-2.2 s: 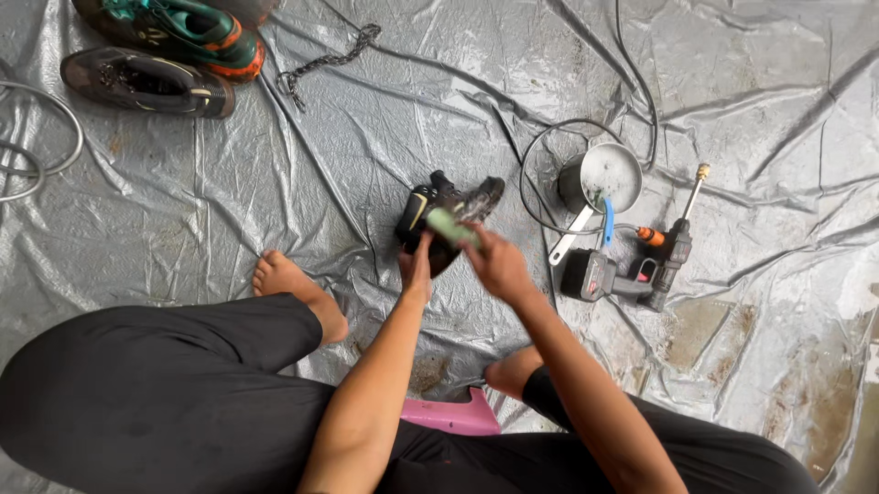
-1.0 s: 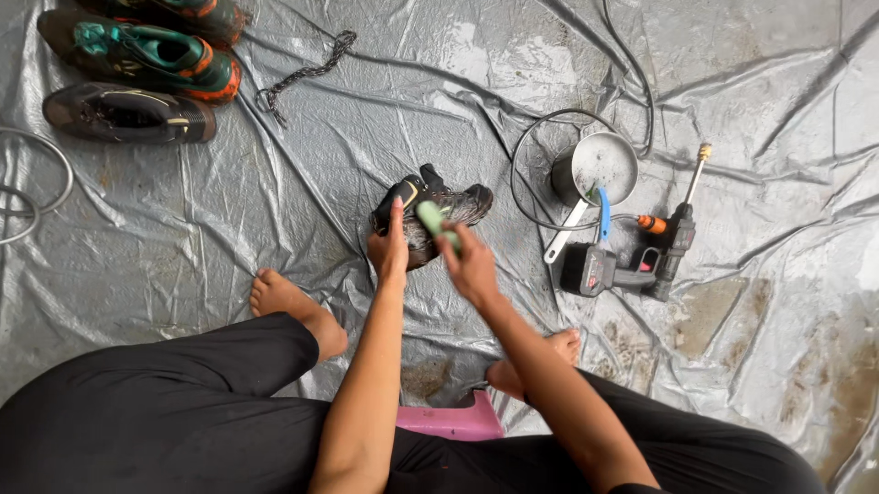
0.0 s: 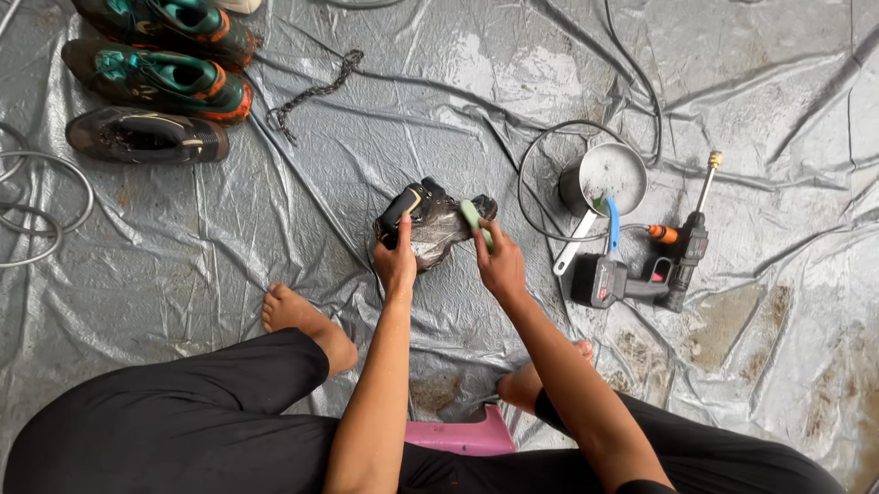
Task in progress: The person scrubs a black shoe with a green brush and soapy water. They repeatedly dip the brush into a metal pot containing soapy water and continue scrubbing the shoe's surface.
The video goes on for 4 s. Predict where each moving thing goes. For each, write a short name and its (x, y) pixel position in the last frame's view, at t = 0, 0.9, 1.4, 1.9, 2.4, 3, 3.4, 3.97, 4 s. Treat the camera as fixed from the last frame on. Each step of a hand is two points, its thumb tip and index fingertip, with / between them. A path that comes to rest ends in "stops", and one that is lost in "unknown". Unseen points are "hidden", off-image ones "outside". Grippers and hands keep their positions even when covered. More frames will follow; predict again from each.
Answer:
green scrub brush: (475, 221) (430, 242) (429, 245) (441, 234) (414, 265) (448, 231) (437, 234) (467, 220) (474, 215)
left hand: (408, 214)/(399, 228) (406, 211)/(401, 227) (393, 218)/(390, 235) (387, 221)/(385, 243) (396, 218)/(394, 237) (393, 215)/(410, 236) (386, 209)/(391, 229) (396, 214)/(395, 224) (397, 215)/(394, 227)
right hand: (474, 235)/(477, 225) (430, 261)/(435, 250) (436, 262)/(436, 251) (440, 251)/(443, 242) (421, 279)/(421, 269) (445, 250)/(448, 241) (435, 250)/(440, 232) (462, 239)/(458, 217) (476, 230)/(473, 209)

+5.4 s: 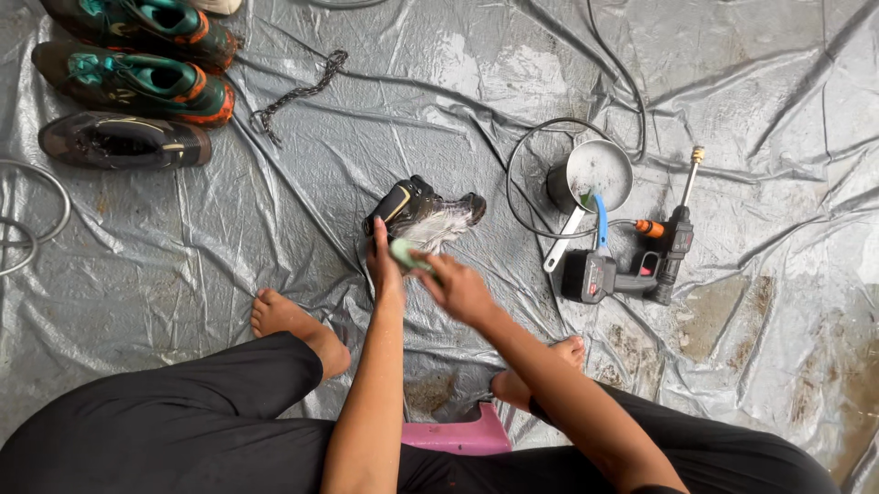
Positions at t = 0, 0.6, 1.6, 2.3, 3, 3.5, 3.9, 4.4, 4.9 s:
green scrub brush: (409, 257) (461, 218) (486, 197) (417, 235) (407, 256) (450, 226) (460, 219) (446, 221) (396, 251)
left hand: (382, 215)/(383, 228) (400, 208)/(382, 221) (397, 211)/(382, 220) (389, 215)/(393, 226) (388, 216)/(396, 228) (377, 219)/(375, 231) (375, 217)/(379, 226) (387, 214)/(389, 224) (379, 223)/(389, 229)
right hand: (417, 274)/(412, 257) (460, 235)/(462, 218) (480, 211)/(483, 198) (428, 257)/(427, 239) (415, 275)/(415, 260) (449, 245)/(448, 233) (455, 237)/(457, 225) (443, 238)/(446, 227) (399, 272)/(399, 257)

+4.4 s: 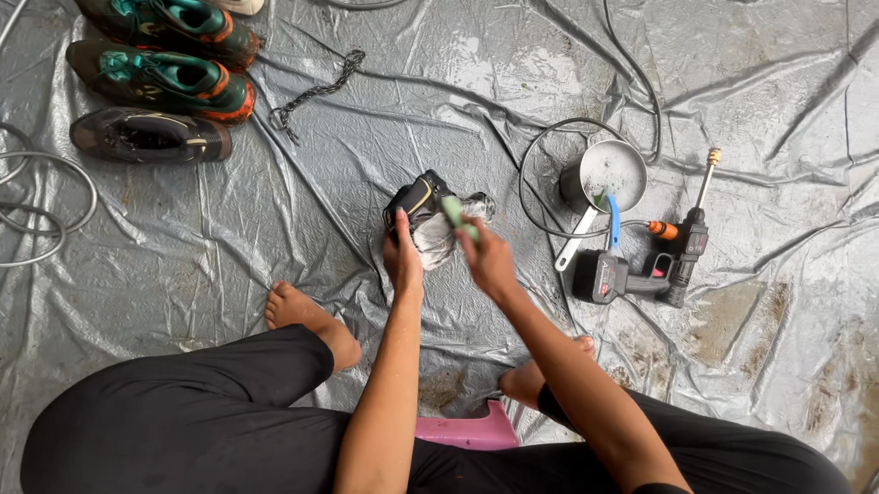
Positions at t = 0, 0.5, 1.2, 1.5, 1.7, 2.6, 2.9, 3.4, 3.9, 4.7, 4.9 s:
green scrub brush: (459, 217) (409, 245) (433, 225) (483, 212) (427, 233) (471, 213) (428, 241) (477, 210) (445, 224) (423, 224) (431, 223)
left hand: (400, 209)/(401, 219) (393, 217)/(401, 224) (396, 212)/(404, 217) (398, 208)/(407, 214) (409, 205)/(415, 212) (389, 218)/(399, 233) (402, 219)/(406, 228) (406, 214)/(407, 226) (408, 206)/(400, 220) (389, 196)/(422, 218) (402, 199)/(434, 218)
right hand: (455, 234)/(458, 223) (411, 266)/(411, 252) (436, 247)/(438, 228) (472, 224)/(475, 210) (437, 252)/(434, 235) (471, 230)/(469, 216) (437, 256)/(440, 241) (475, 226)/(477, 215) (444, 241)/(444, 231) (418, 242)/(421, 230) (432, 240)/(434, 226)

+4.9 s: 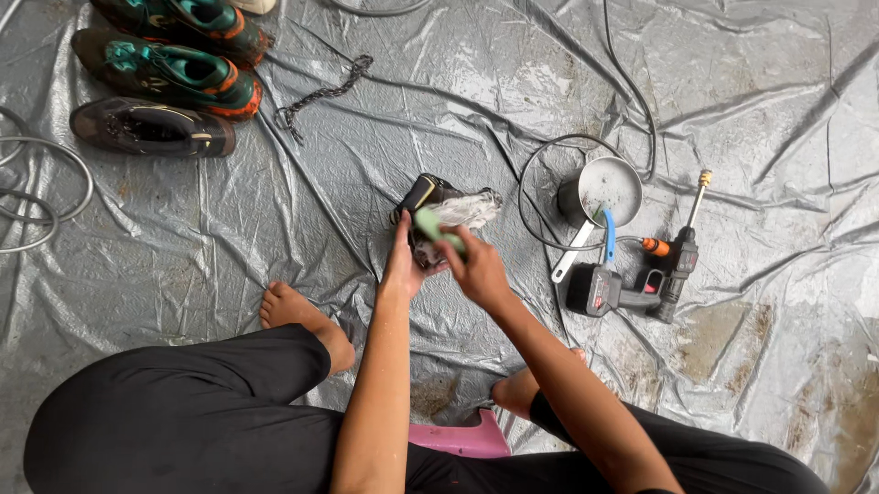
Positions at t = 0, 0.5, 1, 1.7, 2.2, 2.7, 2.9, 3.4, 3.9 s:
black shoe with gold trim: (438, 217) (444, 217) (434, 219) (430, 224) (428, 217) (422, 222) stops
green scrub brush: (435, 229) (488, 211) (448, 224) (462, 215) (440, 231) (484, 219) (459, 231) (446, 237) (491, 205)
left hand: (406, 204)/(436, 225) (412, 203)/(419, 215) (428, 200)/(403, 212) (408, 211)/(395, 224) (418, 210)/(386, 222) (414, 214)/(379, 223) (412, 214)/(377, 222) (402, 224)/(375, 236) (409, 224)/(382, 235)
right hand: (436, 246)/(438, 232) (486, 220)/(490, 217) (445, 240)/(447, 228) (452, 227)/(456, 218) (437, 247)/(441, 234) (476, 229)/(484, 221) (455, 248)/(462, 236) (448, 253)/(453, 239) (482, 214)/(489, 207)

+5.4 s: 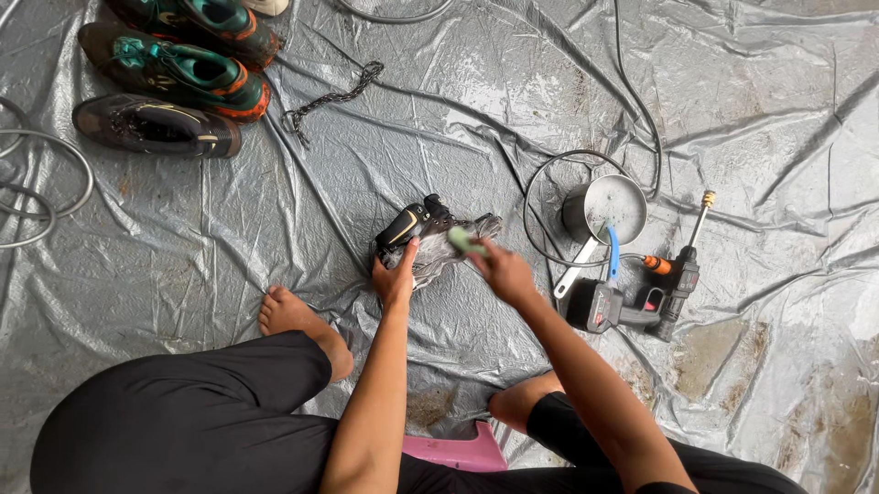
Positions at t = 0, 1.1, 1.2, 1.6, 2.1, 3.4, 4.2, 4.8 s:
green scrub brush: (466, 243) (469, 228) (450, 254) (447, 256) (472, 234) (522, 224) (522, 219) (473, 246)
left hand: (415, 240)/(386, 248) (417, 237)/(388, 245) (412, 243)/(386, 252) (426, 238)/(392, 255) (423, 238)/(416, 267) (430, 250)/(390, 255) stops
right hand: (469, 256)/(474, 243) (469, 243)/(471, 230) (453, 269)/(454, 258) (447, 272)/(450, 256) (469, 248)/(472, 233) (514, 234)/(520, 226) (513, 229)/(517, 222) (479, 262)/(481, 249)

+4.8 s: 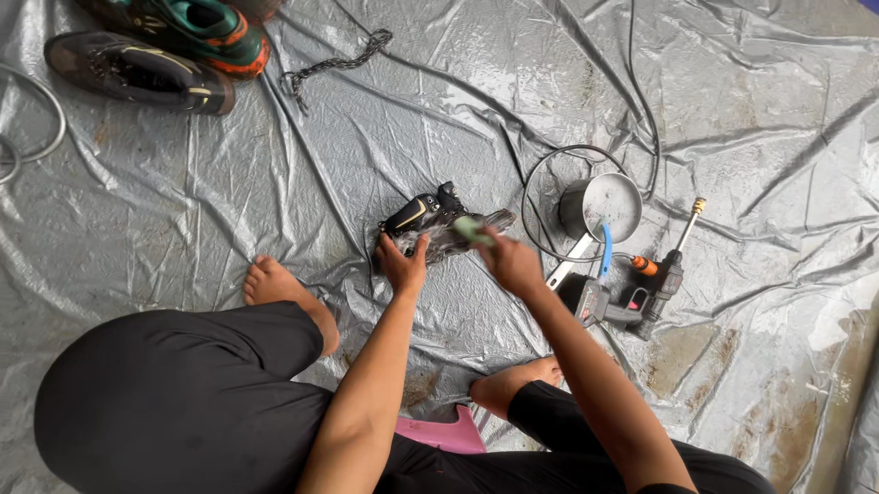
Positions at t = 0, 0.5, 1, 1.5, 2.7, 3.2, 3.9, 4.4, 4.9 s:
green scrub brush: (472, 232) (519, 211) (520, 211) (488, 238) (469, 237) (454, 253) (520, 209) (501, 219) (467, 240)
right hand: (477, 248)/(479, 235) (513, 223)/(519, 214) (512, 224)/(516, 213) (492, 257)/(492, 243) (477, 253)/(480, 241) (458, 268)/(461, 257) (509, 219)/(517, 209) (495, 233)/(499, 222) (474, 257)/(479, 246)

